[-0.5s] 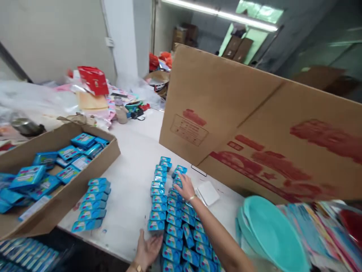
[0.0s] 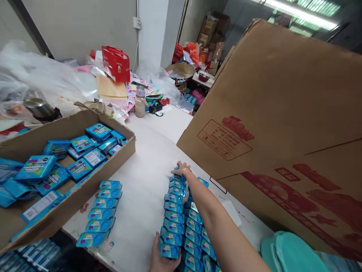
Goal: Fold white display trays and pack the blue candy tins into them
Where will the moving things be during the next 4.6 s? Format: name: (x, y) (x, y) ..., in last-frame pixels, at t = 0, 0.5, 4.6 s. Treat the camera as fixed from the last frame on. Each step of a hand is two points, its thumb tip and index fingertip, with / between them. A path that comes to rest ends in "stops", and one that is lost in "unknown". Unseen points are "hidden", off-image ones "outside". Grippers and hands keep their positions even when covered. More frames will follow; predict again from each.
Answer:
row of blue candy tins: (174, 212) (158, 207) (160, 189)
left hand: (162, 228)/(173, 235) (138, 211)/(145, 218) outside
right hand: (171, 172)/(178, 165) (172, 170)/(181, 167) outside

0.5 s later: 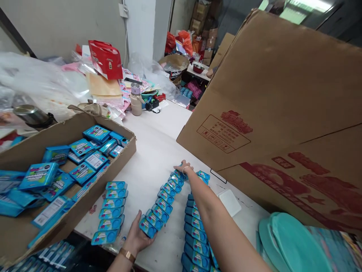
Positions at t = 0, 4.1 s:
row of blue candy tins: (164, 202) (164, 186)
left hand: (145, 209)/(153, 214) outside
right hand: (174, 167)/(182, 163) outside

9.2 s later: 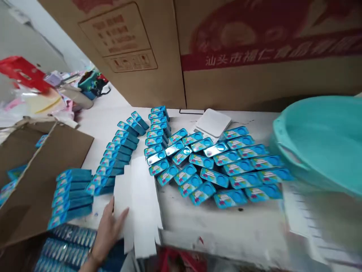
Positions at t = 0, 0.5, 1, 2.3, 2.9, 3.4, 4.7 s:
stack of flat white tray blanks: (139, 204) (135, 201) outside hidden hidden hidden hidden
white and blue display tray: hidden hidden hidden (110, 261) (123, 270) outside (141, 245)
left hand: (128, 205)/(118, 191) (122, 209)/(117, 196) (124, 216)/(111, 201) outside/(98, 228) (80, 256)/(113, 231) (100, 239)/(113, 224) (130, 216)/(132, 198)

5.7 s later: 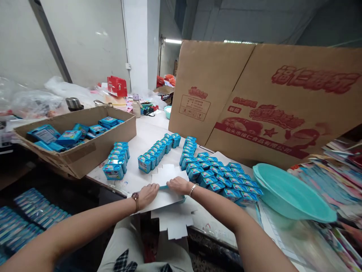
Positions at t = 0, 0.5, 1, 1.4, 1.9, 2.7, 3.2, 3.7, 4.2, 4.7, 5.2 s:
stack of flat white tray blanks: (173, 212) (173, 212) (173, 212) (173, 212) (173, 212) (173, 212) (173, 212) (172, 201) (173, 200) (173, 204) (173, 208)
white and blue display tray: (159, 199) (161, 197) (169, 198) (176, 208) (172, 212) (164, 200) (167, 194) (216, 154) stops
left hand: (155, 189)/(158, 189) (153, 190)/(157, 192) (165, 179)/(155, 164) (172, 181)/(173, 181) (171, 176)/(172, 174) (165, 193)/(166, 184) (158, 184)/(160, 179) (158, 194)/(147, 184) (162, 193)/(149, 183) (155, 192)/(158, 177) (152, 171)/(160, 168)
right hand: (172, 186)/(171, 186) (171, 191)/(168, 189) (178, 188)/(177, 168) (181, 176)/(177, 181) (176, 186)/(175, 183) (174, 187)/(175, 183) (181, 181)/(179, 181) (184, 192)/(189, 188) (185, 191)/(187, 188) (188, 185)/(187, 174) (190, 175)/(181, 171)

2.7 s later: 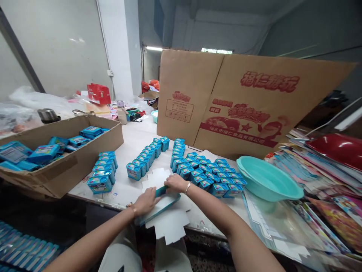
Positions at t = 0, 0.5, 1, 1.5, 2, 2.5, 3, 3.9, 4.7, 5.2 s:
stack of flat white tray blanks: (169, 219) (169, 219) (164, 203) (165, 203) (165, 206) (164, 210) (164, 216) stops
white and blue display tray: (158, 206) (160, 199) (202, 152) stops
white and blue display tray: hidden hidden hidden hidden (165, 208) (162, 206) (159, 218) (160, 220) (150, 213) (148, 211)
left hand: (158, 198)/(158, 189) (150, 190)/(152, 184) (151, 200)/(138, 192) (154, 198)/(141, 190) (147, 198)/(149, 183) (142, 178)/(151, 173) (155, 176)/(157, 175) (155, 174)/(158, 173) (150, 195)/(155, 191) (152, 196)/(150, 192)
right hand: (166, 190)/(167, 186) (173, 183)/(170, 183) (176, 193)/(181, 188) (178, 192)/(179, 189) (179, 186)/(178, 175) (180, 176)/(172, 174) (170, 178)/(167, 175) (162, 185)/(161, 184) (157, 187)/(155, 185) (158, 189)/(156, 186)

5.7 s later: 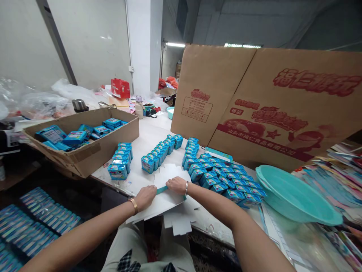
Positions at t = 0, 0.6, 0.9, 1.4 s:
white and blue display tray: (160, 202) (162, 198) (163, 209) (172, 202)
left hand: (155, 194)/(156, 195) (157, 187)/(158, 189) (154, 196)/(157, 197) (163, 185)/(162, 173)
right hand: (169, 186)/(169, 186) (167, 190)/(165, 187) (161, 198)/(156, 188) (179, 191)/(179, 174)

